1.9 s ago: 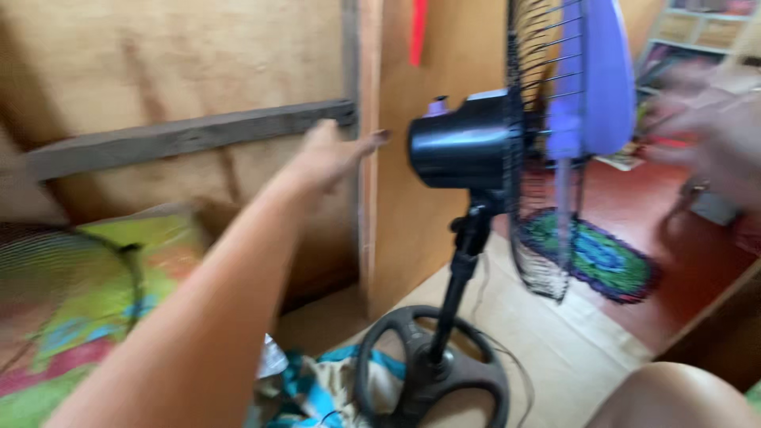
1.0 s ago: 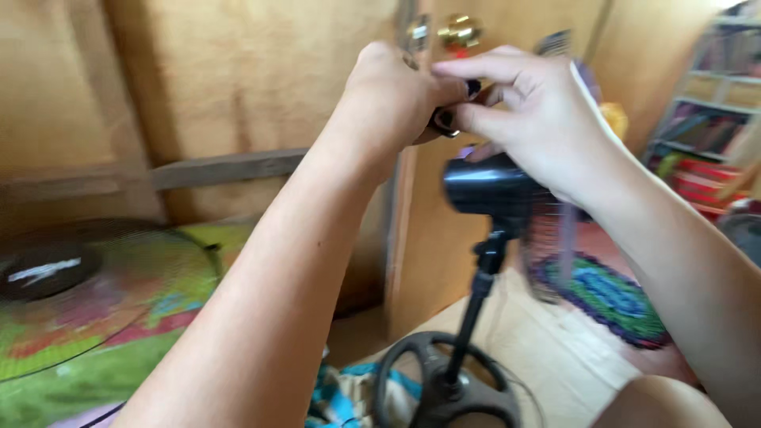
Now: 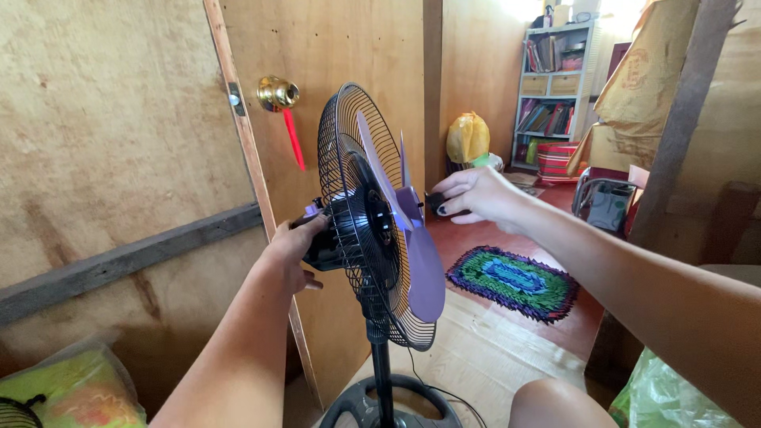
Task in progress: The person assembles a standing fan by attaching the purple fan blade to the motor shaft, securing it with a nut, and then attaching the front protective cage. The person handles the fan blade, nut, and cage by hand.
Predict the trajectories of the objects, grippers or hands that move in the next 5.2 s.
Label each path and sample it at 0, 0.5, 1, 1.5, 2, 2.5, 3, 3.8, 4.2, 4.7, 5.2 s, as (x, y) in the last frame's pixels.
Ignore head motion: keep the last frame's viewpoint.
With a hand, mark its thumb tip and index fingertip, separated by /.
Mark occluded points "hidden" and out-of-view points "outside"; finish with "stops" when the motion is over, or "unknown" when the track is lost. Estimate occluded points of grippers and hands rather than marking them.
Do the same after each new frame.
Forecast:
black blade nut: (435, 203) (424, 202) (422, 202) (423, 203) (422, 202) (420, 203) (418, 204) (432, 193) stops
black wire front fan cage: (14, 414) (14, 414) (14, 414) (14, 414) (14, 414) (14, 414) (14, 414) (14, 414) (14, 414) outside outside
purple fan blade: (409, 209) (409, 209) (409, 209) (409, 209) (409, 209) (408, 276) (399, 211) (412, 199) stops
left hand: (325, 215)/(310, 223) (330, 225)/(302, 222) (332, 224)/(301, 221) (332, 225)/(299, 221) (331, 224)/(300, 220) (387, 109)/(372, 116) (389, 120)/(390, 128) outside outside outside unknown
right hand: (444, 206)/(433, 190) (427, 187)/(431, 215) (439, 195)/(433, 194) (438, 185)/(436, 203) (427, 197)/(423, 202) (424, 205)/(413, 195) (429, 212)/(420, 197) (118, 306)/(113, 291) (73, 395)/(104, 388) (103, 408)/(95, 409) (87, 313)/(71, 314)

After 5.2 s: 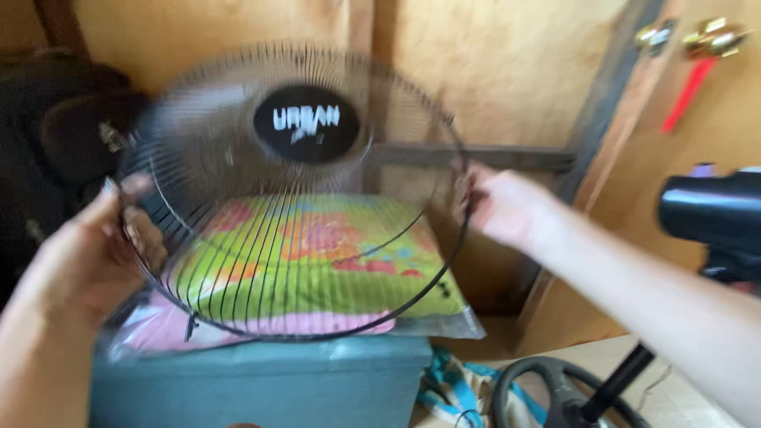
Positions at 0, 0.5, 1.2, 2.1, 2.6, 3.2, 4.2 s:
black wire front fan cage: (297, 190) outside outside outside outside outside outside
left hand: (118, 188)/(148, 195) outside outside outside outside outside outside
right hand: (474, 178)/(471, 174) outside outside outside outside outside outside

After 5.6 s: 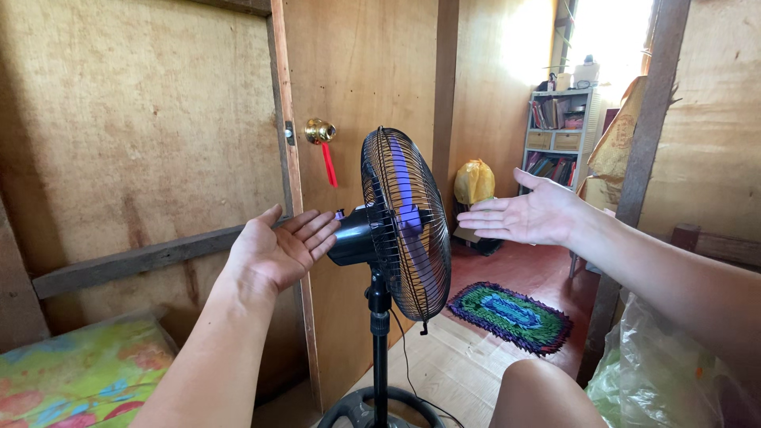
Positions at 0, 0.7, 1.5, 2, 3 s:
left hand: (276, 208)/(319, 212) (280, 218)/(320, 220) (286, 227)/(321, 224) (277, 236)/(308, 233) (284, 239)/(315, 234)
right hand: (513, 171)/(470, 212) (516, 171)/(473, 211) (519, 192)/(481, 208) (525, 201)/(488, 212) (519, 209)/(484, 221)

